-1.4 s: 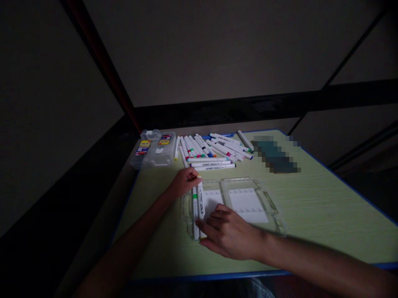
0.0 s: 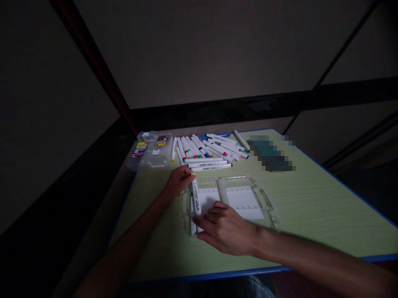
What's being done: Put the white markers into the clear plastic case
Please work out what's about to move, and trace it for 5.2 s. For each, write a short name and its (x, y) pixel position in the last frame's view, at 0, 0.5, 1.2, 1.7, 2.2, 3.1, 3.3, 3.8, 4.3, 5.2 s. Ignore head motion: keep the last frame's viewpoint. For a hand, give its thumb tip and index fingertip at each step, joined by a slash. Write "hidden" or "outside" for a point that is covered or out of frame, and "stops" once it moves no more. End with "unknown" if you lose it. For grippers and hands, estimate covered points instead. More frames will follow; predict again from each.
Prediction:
white marker with yellow ends: (197, 201) (196, 198) (203, 175) (211, 167) (214, 172) (212, 173) stops
left hand: (195, 177)/(191, 178) (193, 174)/(190, 175) (180, 164)/(180, 168) (187, 169)/(185, 164) (193, 177)/(193, 173) (192, 175)/(193, 174) (192, 175)/(193, 174) (192, 175)/(193, 174) (190, 173)/(191, 172) (186, 168)/(186, 165)
right hand: (199, 236)/(196, 224) (201, 232)/(195, 226) (223, 190)/(222, 188) (234, 169)/(234, 167) (234, 171)/(234, 169) (233, 172)/(231, 171) (233, 172)/(231, 171) (233, 171)/(231, 171) (235, 169)/(233, 169) (229, 164)/(225, 161)

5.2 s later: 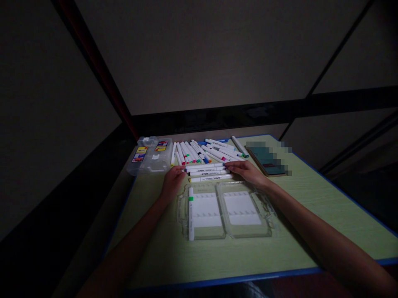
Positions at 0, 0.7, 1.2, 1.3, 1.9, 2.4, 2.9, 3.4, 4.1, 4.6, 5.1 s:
white marker with yellow ends: (210, 179) (210, 179) (210, 179) (210, 179) (210, 179) (205, 176) (204, 171) (203, 172) (203, 171) (199, 170) (208, 135)
small bunch of white markers: (206, 170) (206, 170) (205, 170) (206, 171) (203, 169) (203, 170) (203, 167) (202, 168) (202, 167) (200, 166) (208, 139)
right hand: (227, 168)/(223, 166) (229, 165)/(227, 164) (226, 173)/(223, 166) (223, 175)/(219, 164) (214, 179)/(203, 165) (214, 180)/(205, 166) (211, 177)/(203, 168) (211, 177)/(203, 168) (211, 176)/(203, 167) (208, 176)/(202, 167) (212, 147)/(214, 139)

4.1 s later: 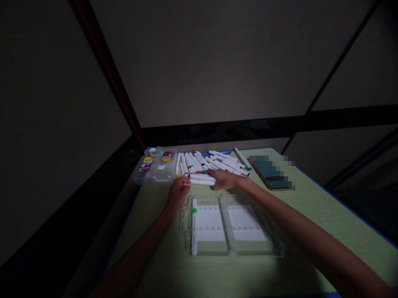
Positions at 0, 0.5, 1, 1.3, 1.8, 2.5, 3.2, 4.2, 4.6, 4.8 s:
white marker with yellow ends: (207, 183) (203, 182) (212, 148) (208, 152) hidden hidden hidden hidden hidden hidden
small bunch of white markers: (206, 178) (204, 177) (213, 151) (209, 153) (206, 157) hidden hidden hidden hidden hidden
left hand: (189, 187)/(190, 185) (187, 186)/(188, 183) (184, 185)/(185, 182) (184, 186)/(186, 183) (184, 185)/(186, 183) (185, 185)/(186, 184) (185, 185)/(186, 184) (179, 182)/(182, 183) stops
right hand: (215, 188)/(207, 178) (212, 187)/(205, 178) (216, 159)/(218, 151) (211, 160)/(213, 153) (207, 163)/(210, 153) (205, 170)/(204, 156) (195, 180)/(192, 166) (178, 178)/(176, 167) (179, 179)/(176, 168) (182, 180)/(179, 170)

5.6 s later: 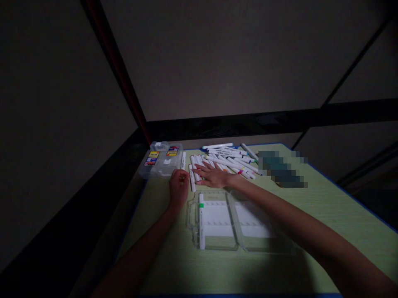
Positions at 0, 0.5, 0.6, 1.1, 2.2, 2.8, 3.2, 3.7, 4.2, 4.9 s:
white marker with yellow ends: (183, 163) (183, 163) (183, 163) (187, 168) (215, 175) (228, 185) (229, 191) (220, 189) (218, 201) (210, 214)
left hand: (186, 177)/(188, 177) (190, 182)/(193, 172) (189, 182)/(193, 176) (186, 181)/(185, 172) (196, 177)/(193, 174) (208, 191)/(205, 189) (215, 206)/(208, 199) (227, 211)/(214, 197) (209, 187)/(203, 170) (204, 184)/(206, 182)
right hand: (197, 184)/(192, 170) (208, 185)/(202, 170) (217, 189)/(209, 173) (243, 203)/(232, 184) (241, 200)/(237, 180) (252, 181)/(249, 180) (250, 178)/(246, 174) (221, 223)/(217, 208) (223, 236)/(216, 222) (216, 249)/(206, 233)

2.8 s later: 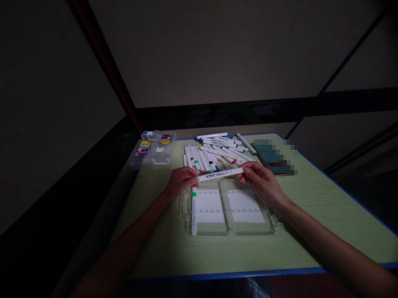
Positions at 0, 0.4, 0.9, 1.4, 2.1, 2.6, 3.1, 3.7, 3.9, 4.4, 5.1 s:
white marker with yellow ends: (220, 175) (220, 180) (212, 179) (209, 190) (201, 202) (200, 205) stops
left hand: (200, 180)/(197, 179) (207, 195)/(200, 189) (218, 199)/(206, 186) (201, 177)/(196, 160) (197, 174)/(199, 172) (198, 177)/(199, 177) stops
right hand: (244, 170)/(241, 169) (242, 167)/(239, 163) (212, 211)/(208, 197) (214, 223)/(207, 210) (206, 235)/(197, 220) (205, 234)/(195, 222) (205, 236)/(194, 223) (205, 236)/(194, 223) stops

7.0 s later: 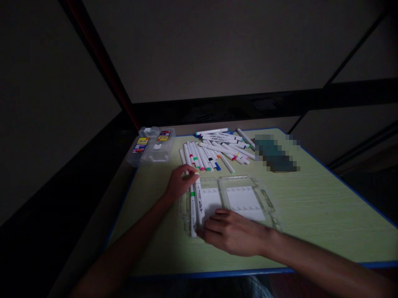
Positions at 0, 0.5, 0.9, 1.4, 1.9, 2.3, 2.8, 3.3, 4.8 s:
white marker with yellow ends: (200, 203) (202, 198) (207, 180) (207, 177) (210, 168) (216, 162) (233, 150) stops
left hand: (196, 175)/(196, 175) (194, 171)/(194, 170) (186, 165)/(186, 164) (188, 169)/(188, 159) (189, 170)/(187, 156) (192, 172)/(192, 157) (193, 173)/(195, 161) (193, 172)/(196, 166) (192, 171)/(195, 168)
right hand: (207, 236)/(199, 234) (208, 231)/(208, 229) (225, 201)/(217, 193) (225, 199)/(213, 190) (231, 182)/(225, 177) (240, 171)/(237, 167) (248, 158)/(247, 155) stops

